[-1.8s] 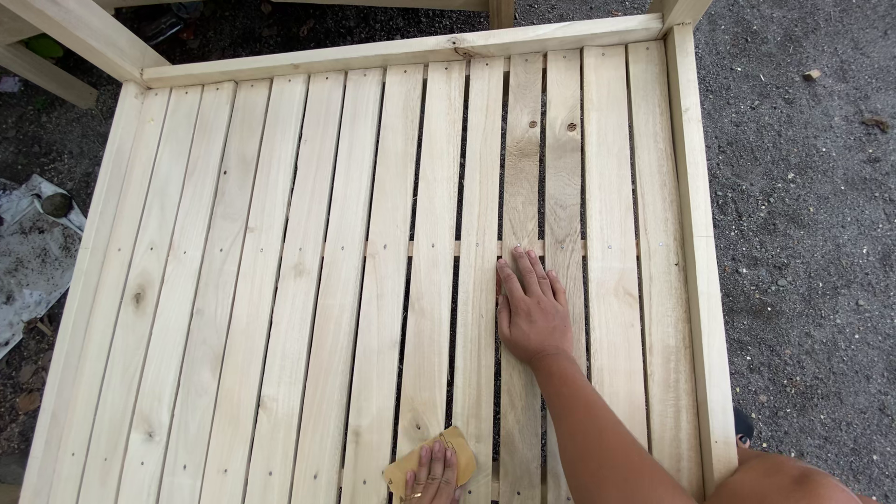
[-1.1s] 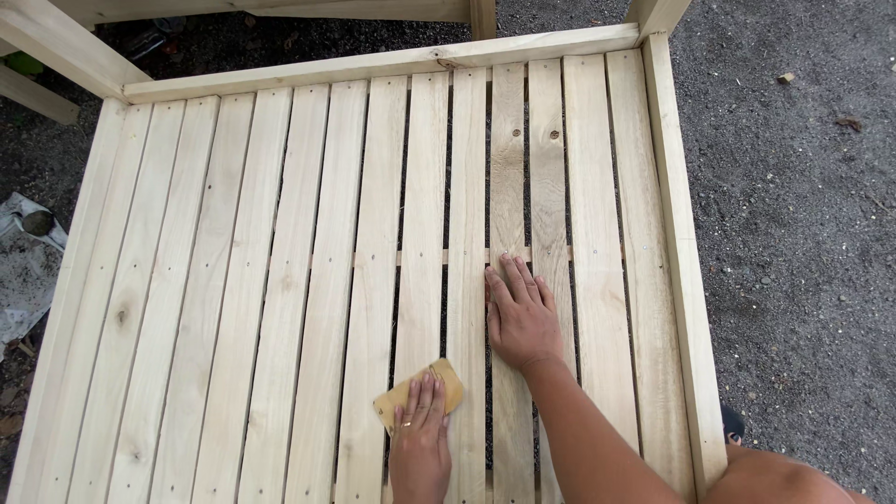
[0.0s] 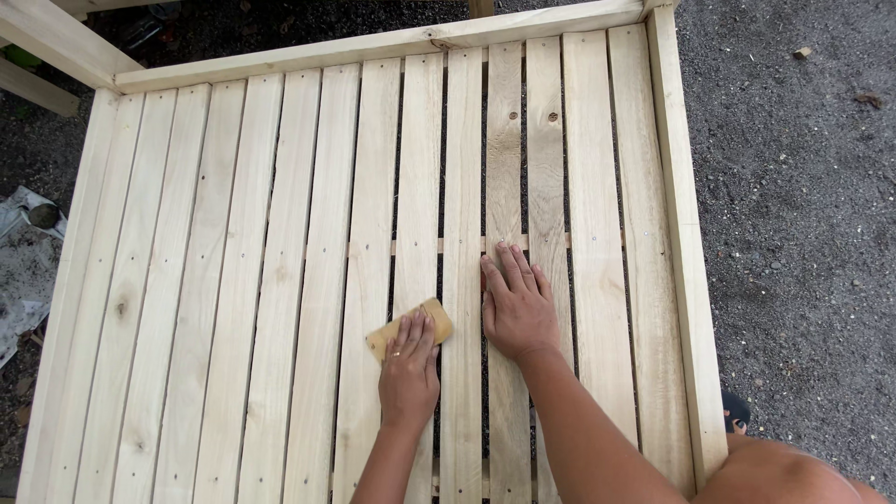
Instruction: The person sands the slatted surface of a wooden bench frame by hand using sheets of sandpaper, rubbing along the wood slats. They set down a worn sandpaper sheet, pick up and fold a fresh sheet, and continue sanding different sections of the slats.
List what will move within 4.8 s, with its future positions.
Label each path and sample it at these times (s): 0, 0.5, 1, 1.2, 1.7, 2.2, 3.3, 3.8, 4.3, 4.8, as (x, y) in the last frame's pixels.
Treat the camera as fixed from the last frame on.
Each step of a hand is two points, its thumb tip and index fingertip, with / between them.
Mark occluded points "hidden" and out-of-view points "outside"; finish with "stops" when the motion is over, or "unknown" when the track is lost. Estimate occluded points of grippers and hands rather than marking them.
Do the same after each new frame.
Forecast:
folded tan and black sandpaper: (410, 332) (408, 406) (392, 217) (396, 220) (385, 342) (415, 297) (422, 218) (419, 85) (421, 236) (409, 178)
left hand: (432, 346)/(430, 315) (432, 419)/(424, 385) (419, 217)/(414, 189) (421, 227)/(416, 200) (407, 359)/(407, 328) (440, 311)/(439, 279) (446, 228)/(443, 197) (446, 85)/(442, 60) (442, 249)/(442, 218) (437, 184)/(431, 155)
right hand: (489, 293)/(486, 255) (490, 293)/(487, 253) (489, 299)/(486, 260) (490, 298)/(487, 259) (488, 298)/(485, 259) (486, 302)/(484, 263) (484, 221)/(493, 181) stops

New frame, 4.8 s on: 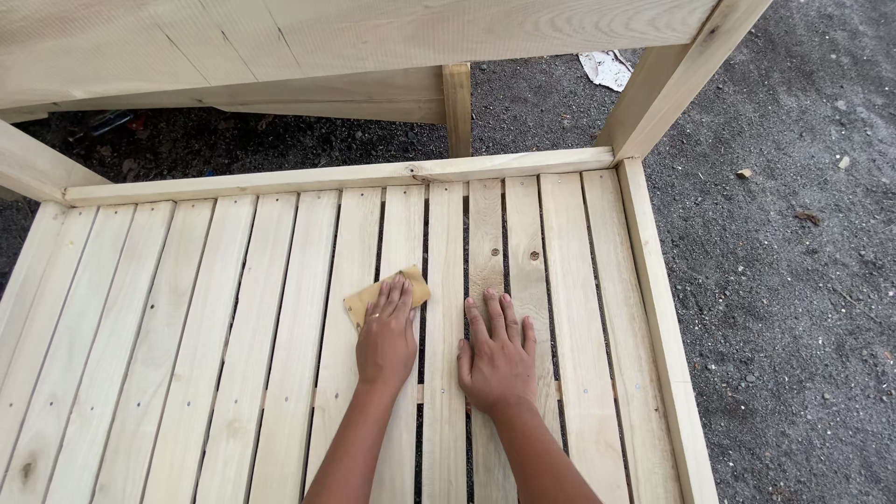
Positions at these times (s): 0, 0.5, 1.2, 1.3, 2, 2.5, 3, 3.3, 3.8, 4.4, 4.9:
folded tan and black sandpaper: (386, 298) (376, 206) (369, 247) (373, 214) (407, 243) (397, 396) (403, 258) (398, 435) (376, 255) (372, 226) (352, 412)
left hand: (415, 305)/(409, 274) (402, 206)/(398, 182) (393, 246)/(391, 220) (398, 211)/(396, 188) (431, 247)/(428, 219) (420, 410)/(421, 372) (429, 266)/(425, 236) (423, 452)/(425, 408) (401, 258)/(397, 228) (399, 228)/(395, 205) (377, 424)/(375, 388)

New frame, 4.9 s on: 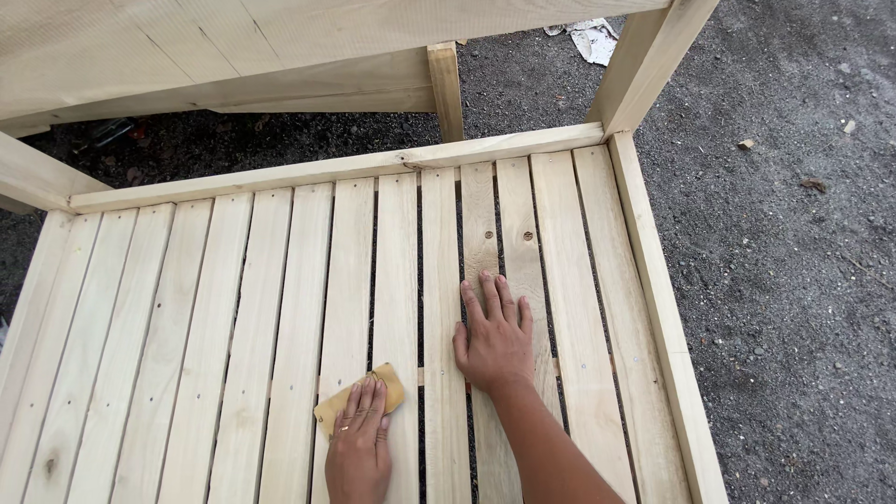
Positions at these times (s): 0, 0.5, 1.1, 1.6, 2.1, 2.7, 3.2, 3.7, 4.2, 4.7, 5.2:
folded tan and black sandpaper: (358, 400) (384, 194) (403, 417) outside outside (464, 421) (457, 315) (476, 461) outside outside (453, 307)
left hand: (383, 411)/(379, 376) (412, 189)/(406, 161) (431, 433)/(428, 392) outside (366, 437)/(337, 403) (393, 446)/(364, 409) (396, 452)/(366, 413) (388, 449)/(365, 409) (388, 454)/(366, 414) (385, 455)/(365, 415) (383, 462)/(364, 423)
right hand: (462, 327)/(469, 282) (463, 328)/(468, 282) (493, 339)/(482, 292) outside/(468, 453) outside/(469, 501) (462, 459)/(455, 409) (442, 333)/(444, 296) (488, 500)/(471, 450) outside outside (439, 325)/(443, 287)

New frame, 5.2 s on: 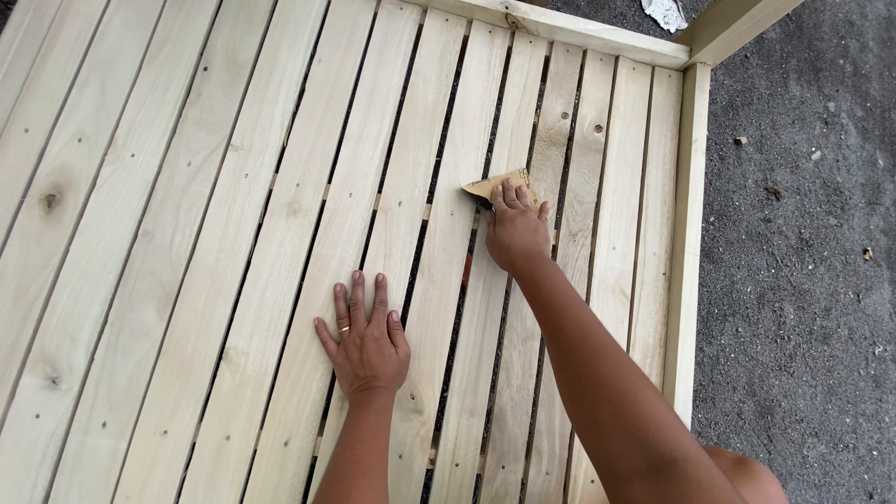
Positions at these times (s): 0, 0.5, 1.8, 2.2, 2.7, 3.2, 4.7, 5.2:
folded tan and black sandpaper: (498, 192) (462, 356) (422, 270) (432, 274) (433, 274) (427, 280) (424, 267) (420, 283)
left hand: (391, 312)/(379, 276) (372, 293)/(357, 256) stops
right hand: (483, 203)/(492, 172) (469, 389)/(459, 348) (419, 286)/(419, 277) (449, 288)/(461, 239) (427, 285)/(461, 241) (429, 289)/(452, 256) (442, 272)/(432, 248) (428, 281)/(411, 281)

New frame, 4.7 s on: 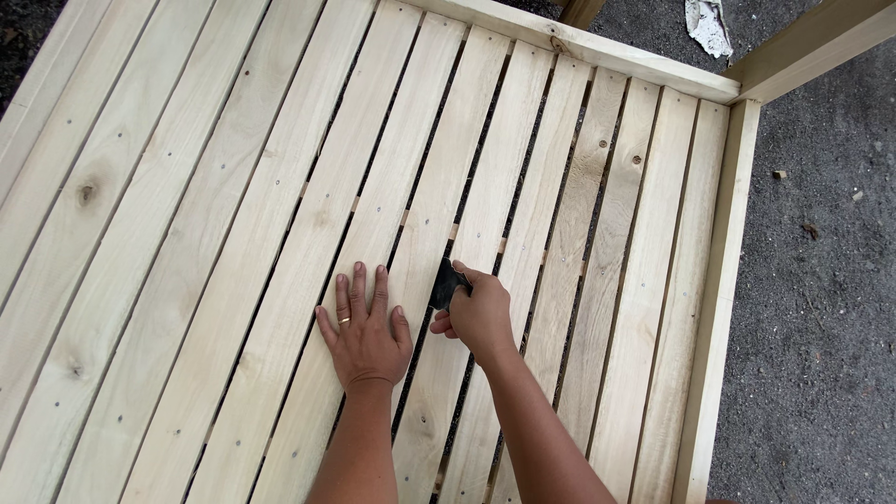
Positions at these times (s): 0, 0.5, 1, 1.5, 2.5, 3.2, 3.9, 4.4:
folded tan and black sandpaper: (447, 286) (441, 301) (430, 346) (436, 305) (433, 335) (432, 320) (440, 360) (493, 332)
right hand: (465, 292)/(455, 265) (449, 300)/(432, 298) (441, 331)/(420, 333) (446, 312)/(433, 293) (444, 331)/(427, 316) (442, 309)/(430, 312) (460, 344)/(440, 340) (501, 343)/(486, 336)

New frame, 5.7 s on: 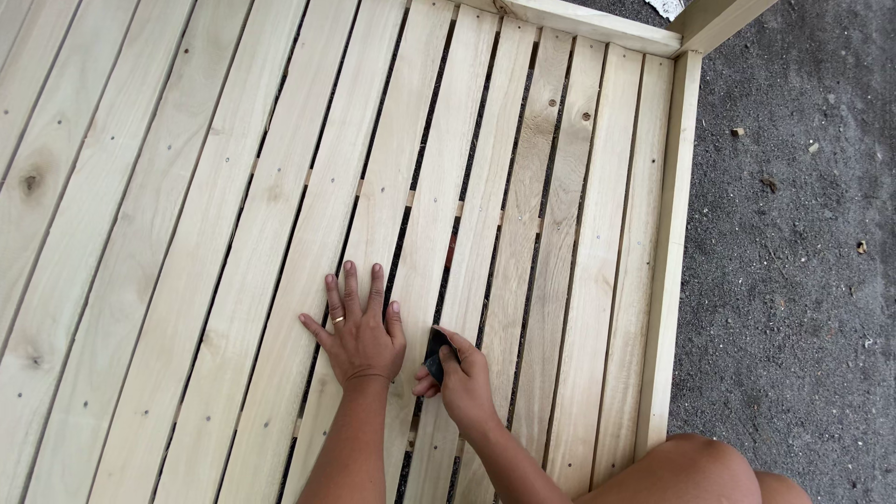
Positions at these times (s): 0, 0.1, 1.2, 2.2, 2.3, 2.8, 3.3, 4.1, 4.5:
folded tan and black sandpaper: (438, 356) (437, 328) (449, 310) (464, 322) (471, 254) (438, 418) (475, 242) (506, 114) (491, 167)
left hand: (391, 303)/(375, 266) (391, 304)/(375, 266) (378, 312)/(362, 274) (380, 317)/(364, 278) (381, 319)/(365, 279) (386, 314)/(370, 276) (386, 312)/(370, 276) (425, 277)/(422, 235) (428, 270)/(425, 228)
right hand: (444, 341)/(430, 325) (445, 332)/(434, 314) (456, 330)/(458, 300) (433, 347)/(447, 296) (432, 276)/(455, 230) (420, 428)/(417, 380) (451, 268)/(459, 222) (477, 121)/(486, 80) (468, 192)/(473, 154)

